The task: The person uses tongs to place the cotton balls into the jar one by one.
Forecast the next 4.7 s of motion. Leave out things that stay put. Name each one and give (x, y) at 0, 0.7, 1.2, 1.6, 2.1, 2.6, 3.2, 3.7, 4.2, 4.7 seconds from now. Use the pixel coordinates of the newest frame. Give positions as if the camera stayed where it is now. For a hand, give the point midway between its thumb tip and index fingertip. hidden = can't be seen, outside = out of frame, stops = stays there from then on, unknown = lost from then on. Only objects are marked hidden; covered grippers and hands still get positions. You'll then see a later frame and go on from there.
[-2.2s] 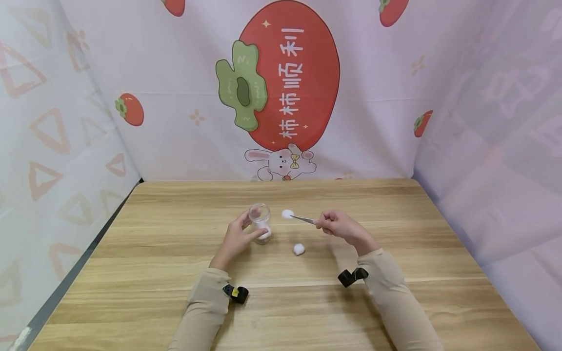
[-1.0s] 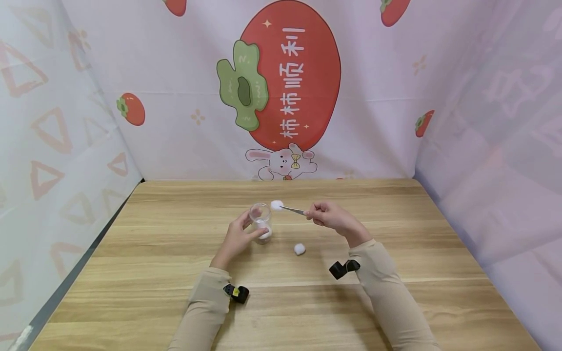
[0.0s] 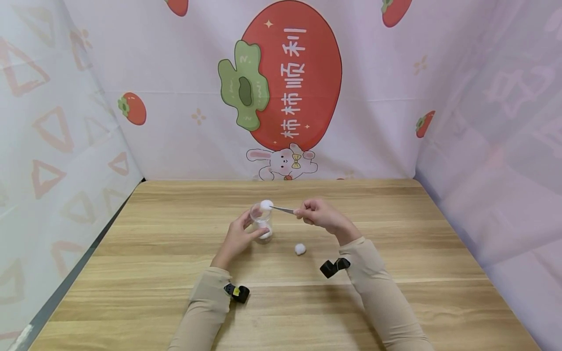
metal tweezers: (292, 212) (287, 213) (287, 214) (288, 213) (294, 215) (298, 218) (303, 223) (308, 225) (313, 229) (318, 233)
right hand: (298, 218) (294, 219) (294, 220) (294, 219) (300, 221) (303, 223) (308, 229) (314, 231) (319, 236) (325, 240)

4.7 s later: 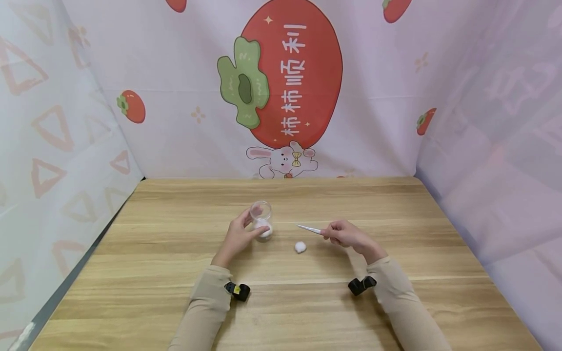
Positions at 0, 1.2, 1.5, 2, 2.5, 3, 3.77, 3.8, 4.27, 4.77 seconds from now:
metal tweezers: (319, 231) (321, 243) (320, 245) (319, 246) (319, 245) (319, 244) (319, 242) (319, 242) (319, 240) (318, 236)
white cotton ball: (300, 247) (300, 247) (300, 247) (300, 247) (300, 246) (299, 246) (299, 242) (298, 242) (298, 239) (297, 234)
right hand: (326, 238) (328, 248) (327, 250) (327, 251) (329, 249) (329, 247) (329, 247) (329, 247) (326, 246) (327, 242)

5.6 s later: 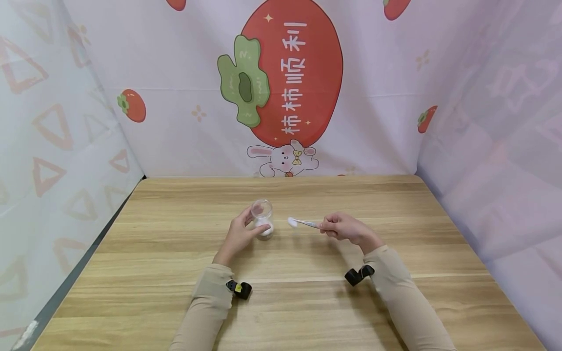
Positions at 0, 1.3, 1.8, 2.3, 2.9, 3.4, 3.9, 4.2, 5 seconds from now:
metal tweezers: (315, 225) (309, 221) (327, 223) (332, 225) (333, 228) (332, 228) (328, 227) (326, 226) (315, 214)
white cotton ball: (292, 222) (314, 225) (314, 225) (314, 225) (314, 225) (311, 223) (308, 221) (304, 218) (292, 207)
right hand: (322, 231) (317, 225) (332, 228) (340, 230) (338, 233) (336, 232) (332, 232) (329, 231) (320, 220)

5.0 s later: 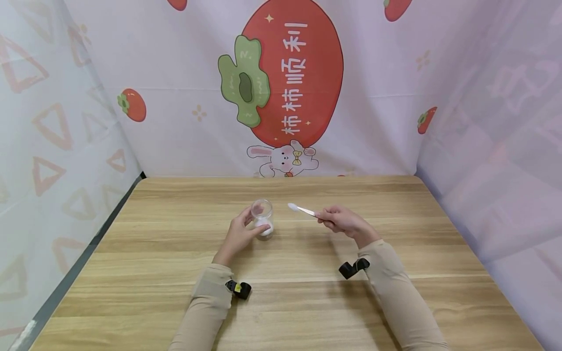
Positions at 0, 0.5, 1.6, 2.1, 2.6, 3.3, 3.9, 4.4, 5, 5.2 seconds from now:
metal tweezers: (314, 214) (309, 213) (292, 211) (287, 210) (286, 210) (294, 216) (303, 213) (306, 214) (313, 215) (312, 214)
white cotton ball: (292, 207) (286, 204) (269, 203) (263, 203) (264, 206) hidden hidden hidden hidden hidden
right hand: (320, 220) (313, 218) (296, 216) (290, 217) (290, 217) (299, 223) (305, 218) (308, 218) (314, 217) (316, 218)

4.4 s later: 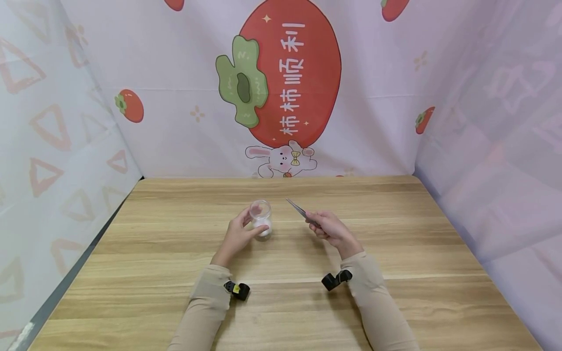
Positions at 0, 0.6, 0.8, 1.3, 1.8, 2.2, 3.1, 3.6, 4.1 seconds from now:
metal tweezers: (305, 214) (311, 215) (310, 214) (312, 215) (313, 218) (314, 223) (315, 231) (314, 232) hidden
right hand: (306, 218) (313, 217) (314, 218) (316, 219) (315, 223) (314, 226) (315, 233) (316, 236) unknown

